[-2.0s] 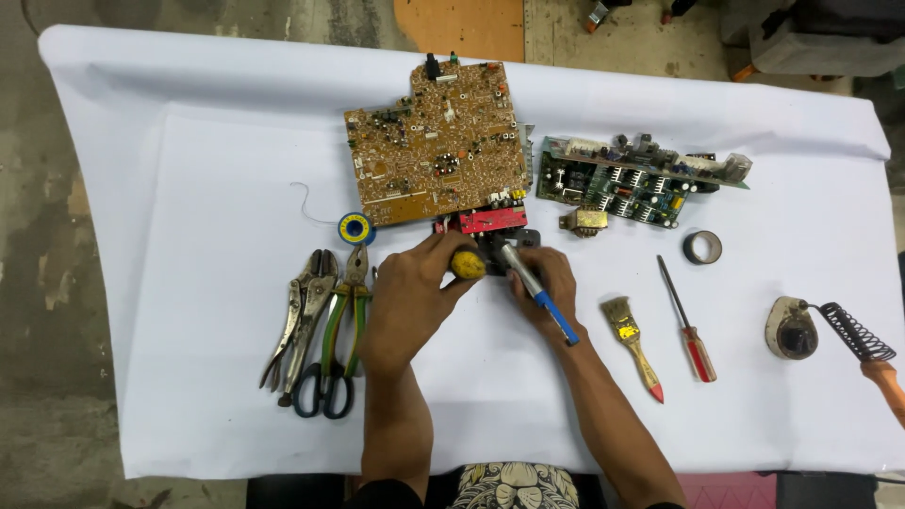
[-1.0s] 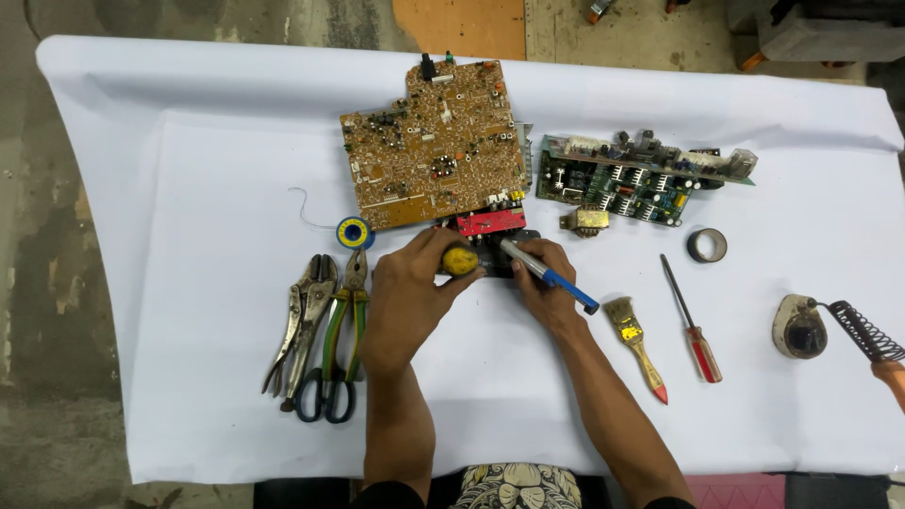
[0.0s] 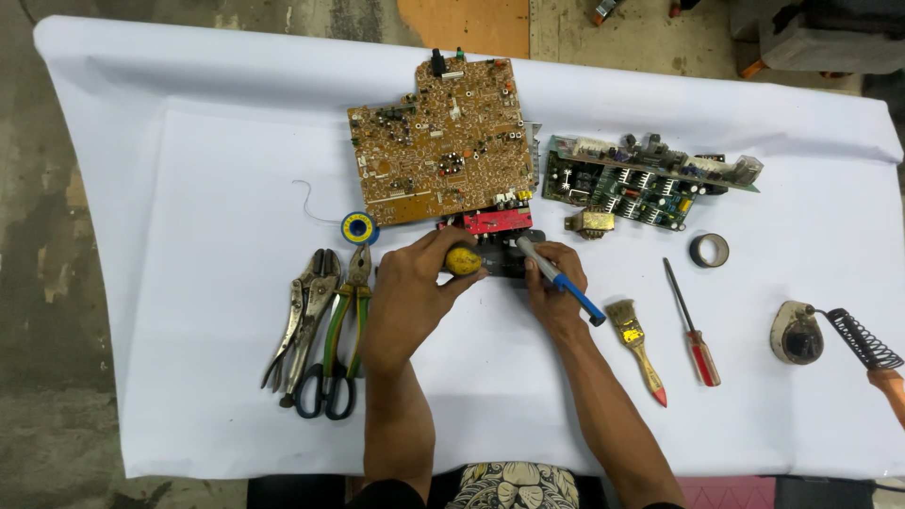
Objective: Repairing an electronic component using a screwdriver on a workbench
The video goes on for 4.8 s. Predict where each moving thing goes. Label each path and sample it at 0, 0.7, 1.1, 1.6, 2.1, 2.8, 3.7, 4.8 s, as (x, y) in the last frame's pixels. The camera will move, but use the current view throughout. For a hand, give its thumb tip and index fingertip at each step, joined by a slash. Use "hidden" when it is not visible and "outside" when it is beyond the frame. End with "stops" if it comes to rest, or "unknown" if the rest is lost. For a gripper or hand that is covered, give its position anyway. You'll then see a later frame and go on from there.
blue and silver desoldering pump: (560, 280) (589, 256) (589, 253) (600, 247) (572, 246) (594, 264) (565, 266) (568, 275)
right hand: (528, 257)/(537, 251) (558, 242)/(575, 227) (610, 264)/(569, 246) (602, 257)/(586, 240) (565, 253)/(568, 223) (663, 256)/(592, 281) (530, 253)/(542, 259) (533, 250)/(539, 244)

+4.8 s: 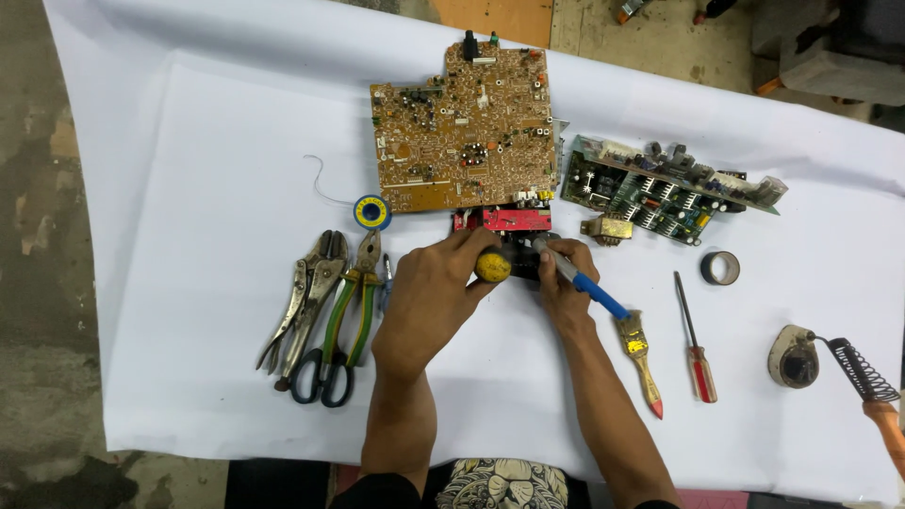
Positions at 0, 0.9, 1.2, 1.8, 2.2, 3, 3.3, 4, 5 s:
yellow-handled screwdriver: (492, 266) (487, 268) (531, 293) (500, 256) (492, 280) (505, 244) (499, 255) (495, 257) (511, 266)
blue and silver desoldering pump: (580, 280) (578, 277) (572, 278) (577, 274) (576, 273) (576, 269) (577, 280) (582, 273) (604, 245)
left hand: (492, 285)/(498, 246) (484, 287)/(491, 245) (512, 306)/(533, 267) (521, 274)/(504, 244) (510, 291)/(522, 260) (514, 266)/(511, 233) (511, 272)/(525, 234) (500, 277)/(522, 215) (515, 285)/(532, 240)
right hand: (547, 251)/(552, 245) (541, 251)/(545, 250) (529, 260)/(535, 254) (541, 252)/(547, 251) (541, 250)/(544, 246) (538, 252)/(546, 244) (545, 257)/(551, 248) (543, 253)/(565, 252) (606, 258)/(595, 236)

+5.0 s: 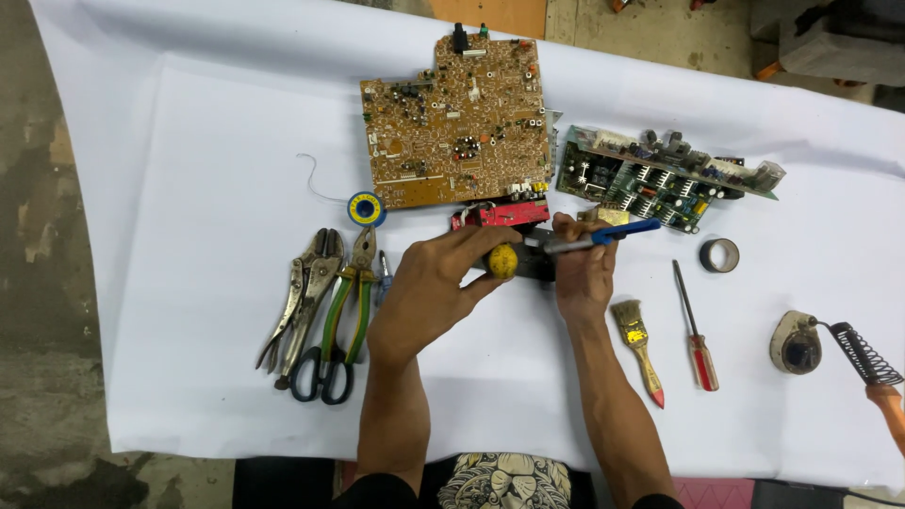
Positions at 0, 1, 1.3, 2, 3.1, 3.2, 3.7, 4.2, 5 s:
blue and silver desoldering pump: (600, 236) (573, 273) (562, 275) (567, 274) (576, 282) (585, 304) (584, 299) (568, 274) (571, 262)
left hand: (507, 279)/(522, 234) (499, 276)/(511, 229) (498, 283)/(512, 240) (494, 277)/(509, 235) (499, 280)/(511, 238) (496, 280)/(507, 236) (496, 275)/(508, 235) (493, 271)/(498, 234) (505, 270)/(505, 233)
right hand: (601, 249)/(590, 228) (528, 256)/(543, 248) (522, 253)/(534, 240) (527, 251)/(536, 243) (540, 255)/(545, 246) (543, 281)/(544, 266) (538, 286)/(540, 277) (533, 251)/(539, 241) (534, 240)/(544, 233)

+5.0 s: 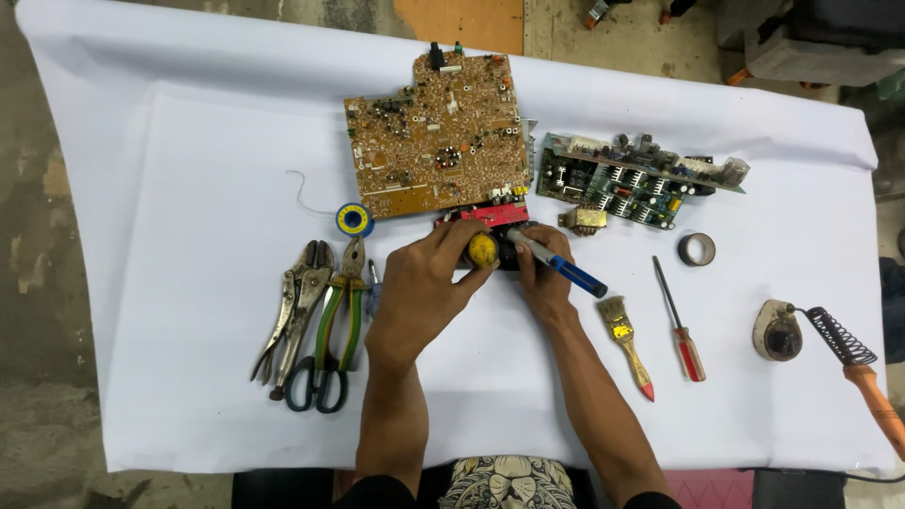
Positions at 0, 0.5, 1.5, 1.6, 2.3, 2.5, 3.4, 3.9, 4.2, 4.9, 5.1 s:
yellow-handled screwdriver: (482, 249) (480, 248) (480, 244) (479, 243) (478, 263) (467, 249) (481, 239) (484, 235) (515, 260) (491, 244) (495, 264)
left hand: (489, 267)/(487, 230) (487, 265)/(486, 227) (486, 263)/(482, 224) (486, 262)/(480, 223) (486, 275)/(477, 238) (476, 265)/(479, 221) (494, 263)/(491, 219) (488, 258)/(492, 217) (510, 276)/(526, 232) (495, 264)/(514, 184) (503, 282)/(514, 242)
right hand: (519, 242)/(529, 235) (520, 241)/(529, 235) (514, 241)/(524, 235) (515, 238)/(525, 232) (505, 240)/(514, 232) (506, 239)/(516, 230) (503, 240)/(514, 230) (505, 239)/(515, 229) (508, 242)/(512, 229) (508, 241)/(519, 231) (509, 242)/(519, 231)

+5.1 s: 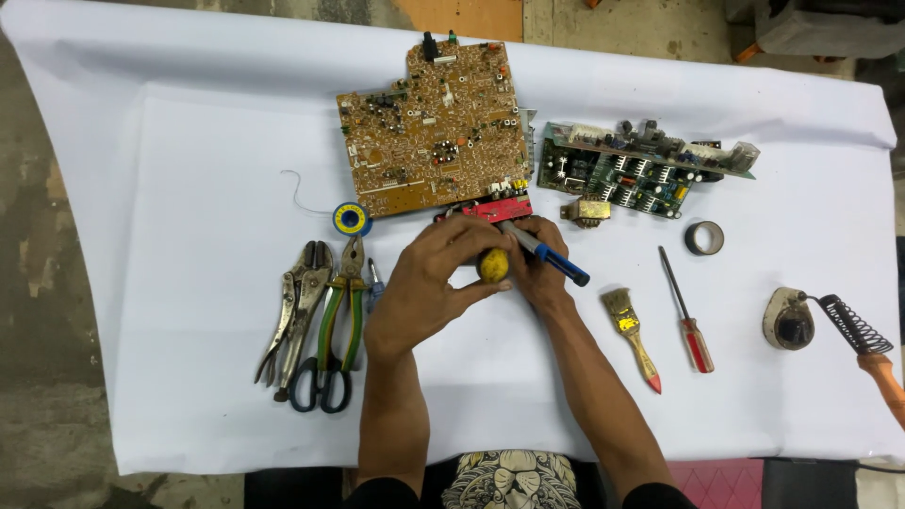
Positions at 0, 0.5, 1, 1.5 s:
yellow-handled screwdriver: (492, 264) (489, 243) (497, 238) (486, 234)
blue and silver desoldering pump: (543, 252) (555, 252) (557, 255) (569, 256)
left hand: (501, 282)/(511, 242) (492, 267)/(504, 218) (511, 256)/(521, 199) (492, 259)/(495, 210)
right hand: (510, 236)/(520, 225) (519, 236)/(528, 227) (527, 237)/(534, 229) (535, 239)/(543, 230)

